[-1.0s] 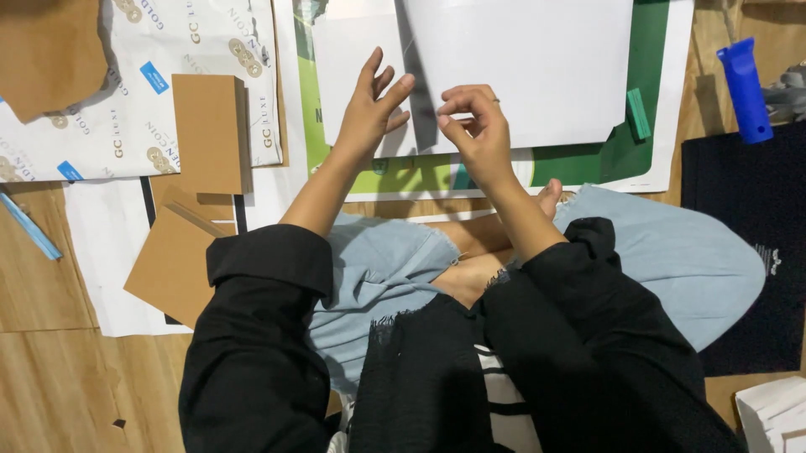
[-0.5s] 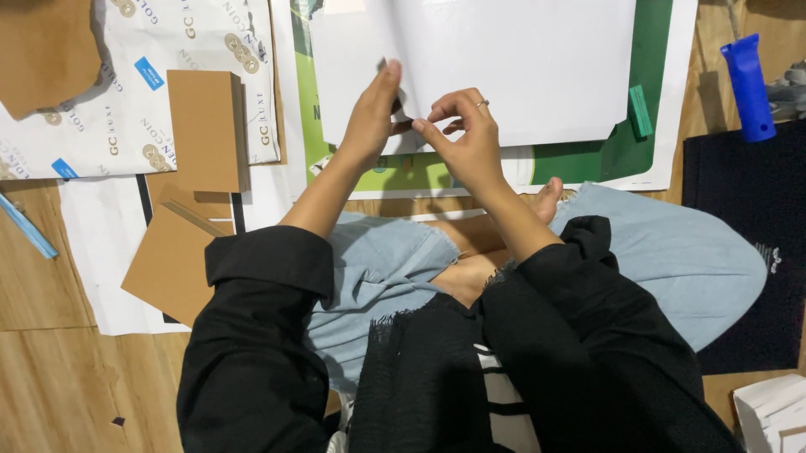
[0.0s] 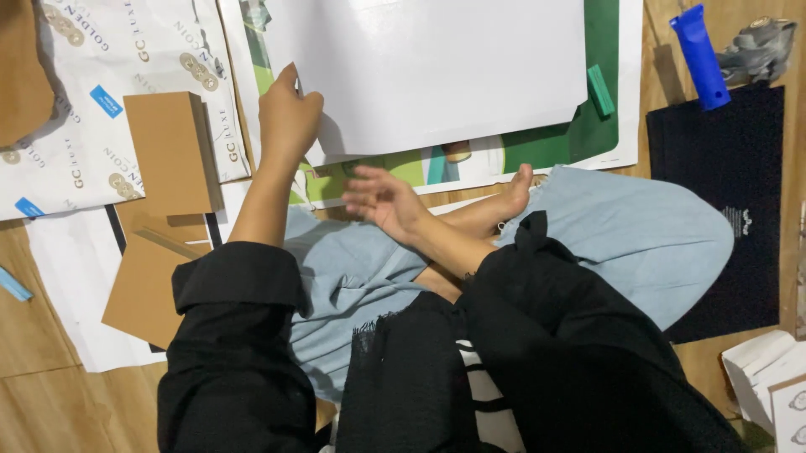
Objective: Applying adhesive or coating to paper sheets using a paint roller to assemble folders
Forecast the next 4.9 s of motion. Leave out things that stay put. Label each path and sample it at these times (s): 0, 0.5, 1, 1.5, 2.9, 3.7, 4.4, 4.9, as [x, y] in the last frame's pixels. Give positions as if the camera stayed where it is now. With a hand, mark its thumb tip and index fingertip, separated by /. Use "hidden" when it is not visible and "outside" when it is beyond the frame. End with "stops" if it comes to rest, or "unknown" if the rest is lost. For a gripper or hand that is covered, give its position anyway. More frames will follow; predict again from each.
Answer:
glossy white paper sheet: [428, 69] [414, 60] [399, 59] [391, 16] outside outside outside hidden
paint roller with blue handle: [696, 48] [696, 48] [696, 48] [696, 48] outside outside outside outside
left hand: [303, 100]/[295, 68] [267, 91]/[272, 68] [262, 111]/[243, 92] [227, 72]/[221, 40] [374, 161]/[392, 106] [378, 152]/[397, 116] [373, 147]/[398, 114] [377, 145]/[398, 115]
right hand: [365, 182]/[355, 169] [504, 127]/[476, 138] [557, 89]/[567, 83] [539, 45]/[557, 10] [791, 4]/[753, 23] outside outside [561, 25]/[565, 5]

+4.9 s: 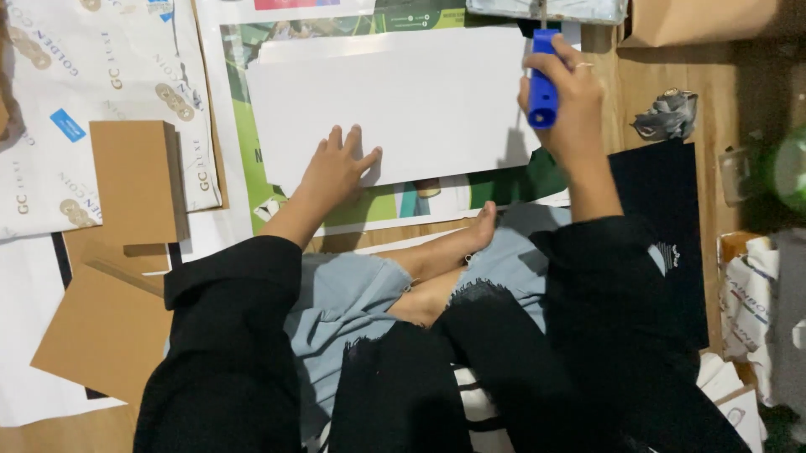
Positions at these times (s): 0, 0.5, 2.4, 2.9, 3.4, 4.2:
paint roller with blue handle: [544, 63] [675, 87] hidden [610, 37] [663, 52] [632, 123]
left hand: [355, 176]/[376, 149] [352, 168]/[370, 140] [369, 188]/[374, 188] [377, 186]/[378, 181] [373, 184]/[374, 180] [360, 200]/[356, 173]
right hand: [524, 81]/[527, 65] outside/[793, 33] unknown

